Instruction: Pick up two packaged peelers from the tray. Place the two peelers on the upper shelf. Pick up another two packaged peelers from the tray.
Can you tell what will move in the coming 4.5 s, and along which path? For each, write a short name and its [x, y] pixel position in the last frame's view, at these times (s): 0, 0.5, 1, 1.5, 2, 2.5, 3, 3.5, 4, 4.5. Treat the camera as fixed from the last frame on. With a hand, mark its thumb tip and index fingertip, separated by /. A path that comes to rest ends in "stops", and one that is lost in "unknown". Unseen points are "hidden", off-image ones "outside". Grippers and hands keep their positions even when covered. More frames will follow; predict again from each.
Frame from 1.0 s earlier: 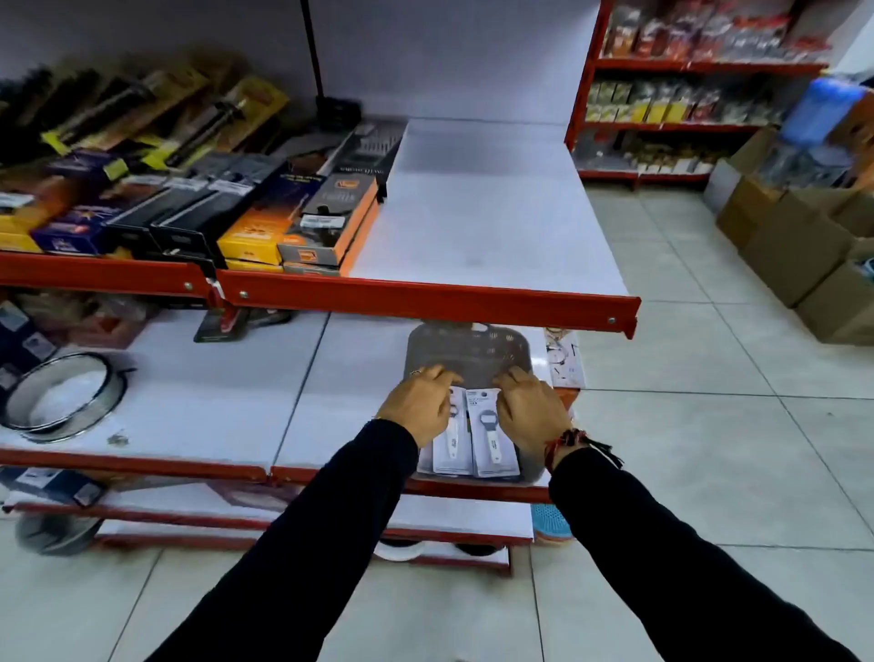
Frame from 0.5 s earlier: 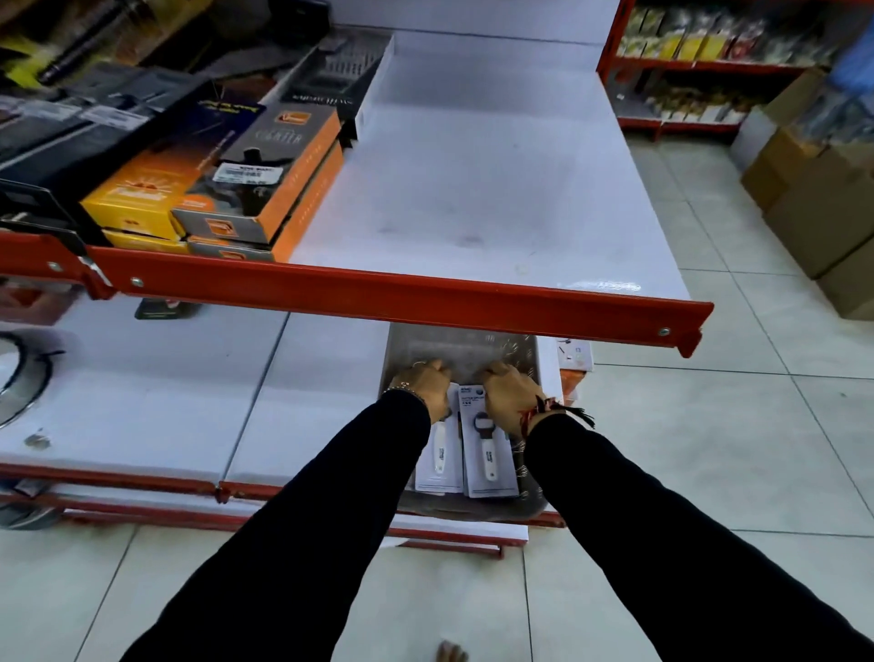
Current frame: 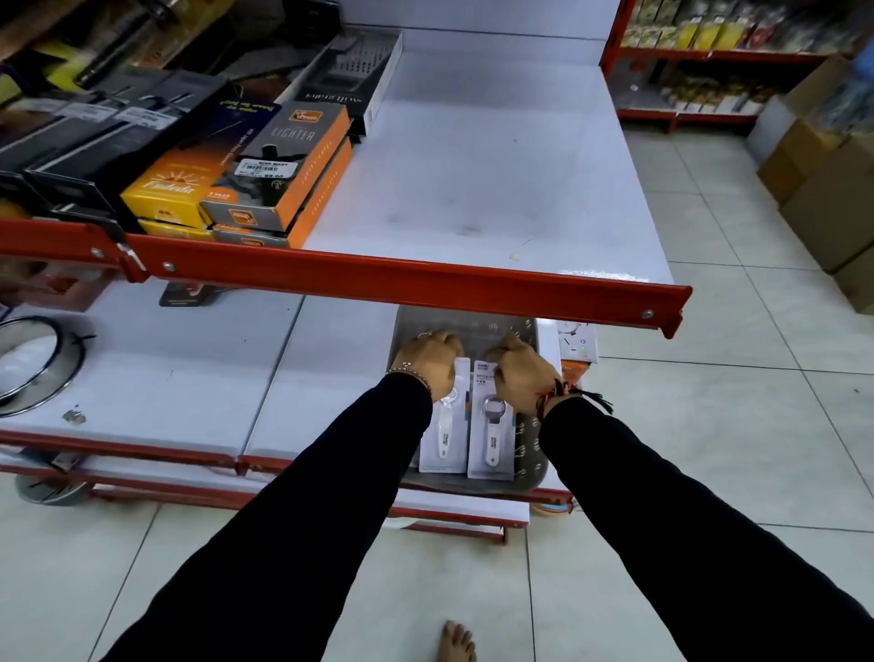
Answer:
white-handled peeler in card pack: [445, 419] [424, 422] [388, 329] [368, 139] [402, 210] [405, 223] [392, 212] stops
white-handled peeler in card pack: [493, 420] [502, 428] [518, 334] [475, 137] [468, 211] [459, 223] stops
left hand: [446, 362]/[456, 352] [419, 357]/[437, 339] [366, 189]/[418, 163] [354, 52]/outside [396, 166]/[406, 127] [398, 154]/[418, 142] [417, 351]/[440, 327] [428, 393]/[441, 360] [429, 391]/[437, 363] [418, 382]/[441, 359]
right hand: [504, 375]/[490, 363] [541, 378]/[509, 345] [591, 224]/[556, 185] [517, 37]/[495, 0] [477, 140]/[457, 129] [484, 167]/[469, 129] [491, 386]/[478, 359] [495, 396]/[489, 370] [490, 379]/[488, 362] [519, 396]/[501, 367]

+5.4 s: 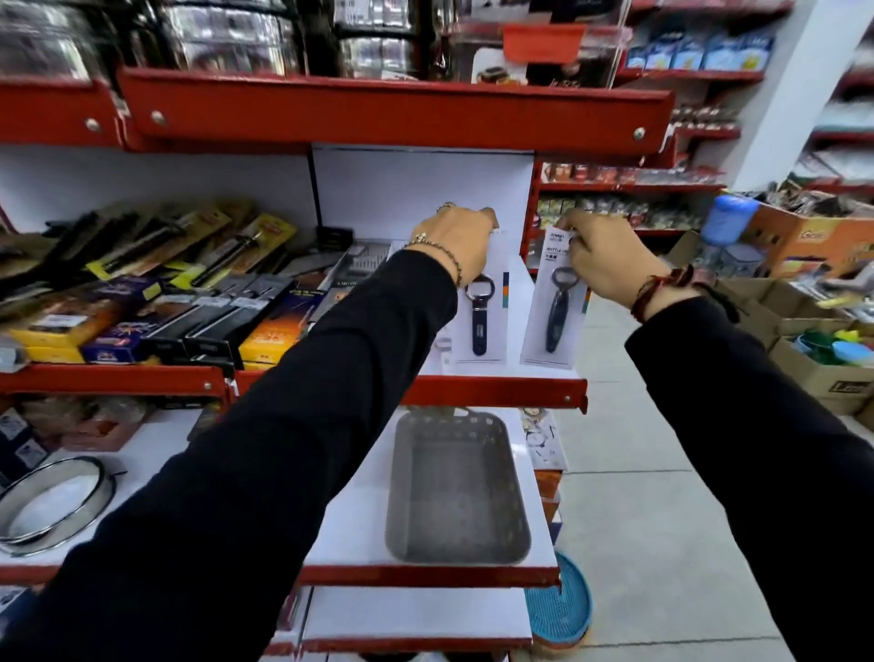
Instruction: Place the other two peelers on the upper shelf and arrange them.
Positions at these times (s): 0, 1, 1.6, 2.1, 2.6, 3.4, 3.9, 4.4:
dark-handled peeler in card pack: [481, 303] [492, 348] [486, 351] [486, 351] [486, 351] [490, 344] stops
dark-handled peeler in card pack: [559, 300] [536, 356] [526, 359] [531, 359] [537, 358] [530, 352] stops
left hand: [458, 237]/[483, 220] [474, 317]/[487, 303] [409, 325]/[418, 317] [389, 342]/[403, 338] [430, 329]/[426, 317] [507, 364]/[488, 350] [504, 364]/[488, 345] [505, 361]/[488, 342]
right hand: [586, 241]/[566, 231] [529, 314]/[517, 298] [466, 326]/[458, 306] [457, 359]/[452, 346] [513, 337]/[497, 309] [538, 349]/[525, 332] stops

